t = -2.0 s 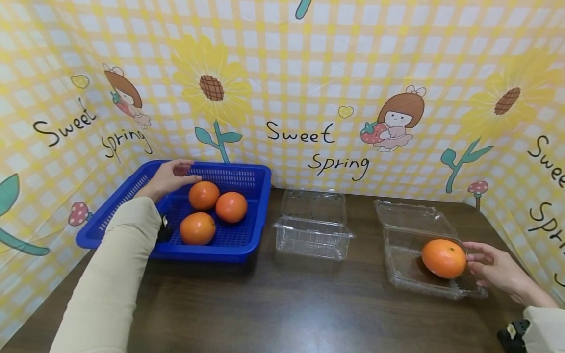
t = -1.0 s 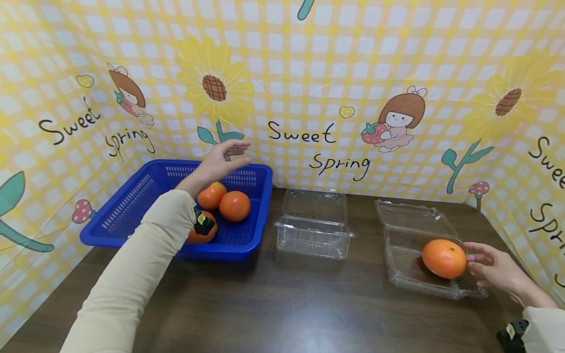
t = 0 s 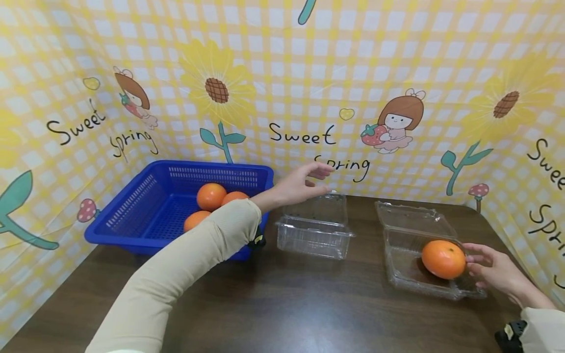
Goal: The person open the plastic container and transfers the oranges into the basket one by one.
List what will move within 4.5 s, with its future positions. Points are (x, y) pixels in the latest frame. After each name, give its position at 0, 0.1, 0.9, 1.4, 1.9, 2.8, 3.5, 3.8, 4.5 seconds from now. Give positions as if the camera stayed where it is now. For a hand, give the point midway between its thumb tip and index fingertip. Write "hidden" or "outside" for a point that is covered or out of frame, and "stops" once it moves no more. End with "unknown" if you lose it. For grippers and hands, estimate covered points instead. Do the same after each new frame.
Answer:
left hand: (323, 179) (327, 181) (372, 191) (396, 209) (410, 220) (432, 242) (436, 248) (437, 248) (438, 252)

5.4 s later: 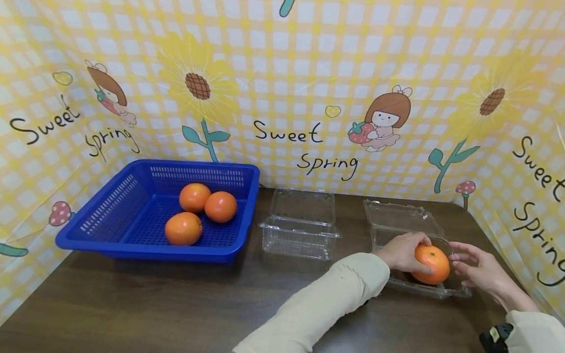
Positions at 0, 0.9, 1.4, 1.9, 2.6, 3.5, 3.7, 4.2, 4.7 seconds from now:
orange: (430, 265) (428, 266) (427, 269) (423, 267) (420, 265) (410, 252) (406, 249) (397, 244) (385, 244)
left hand: (419, 256) (420, 259) (420, 263) (417, 261) (414, 262) (403, 249) (399, 246) (390, 241) (378, 242)

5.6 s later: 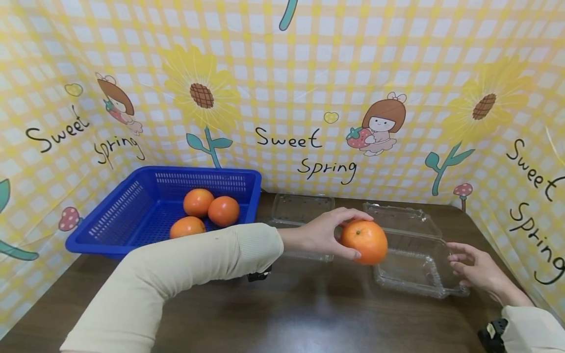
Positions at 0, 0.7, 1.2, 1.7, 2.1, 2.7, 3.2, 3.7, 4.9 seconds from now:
orange: (364, 242) (349, 242) (329, 220) (313, 205) (293, 196) (262, 165) (238, 157) (222, 157) (176, 165)
left hand: (356, 237) (338, 235) (318, 214) (302, 200) (284, 190) (251, 160) (228, 151) (212, 152) (167, 158)

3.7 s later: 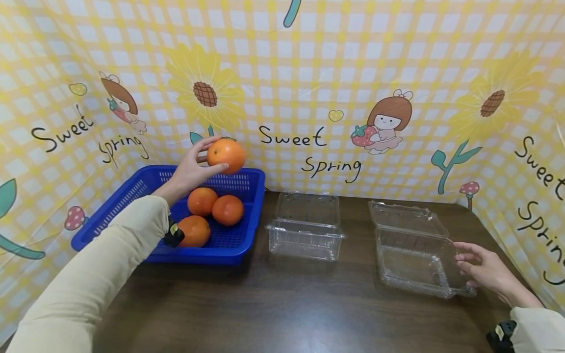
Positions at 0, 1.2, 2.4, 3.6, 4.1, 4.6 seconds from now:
orange: (226, 156) (180, 164) (174, 185) (173, 201) (180, 214) (180, 214)
left hand: (216, 151) (171, 157) (169, 176) (169, 193) (169, 189) (172, 184)

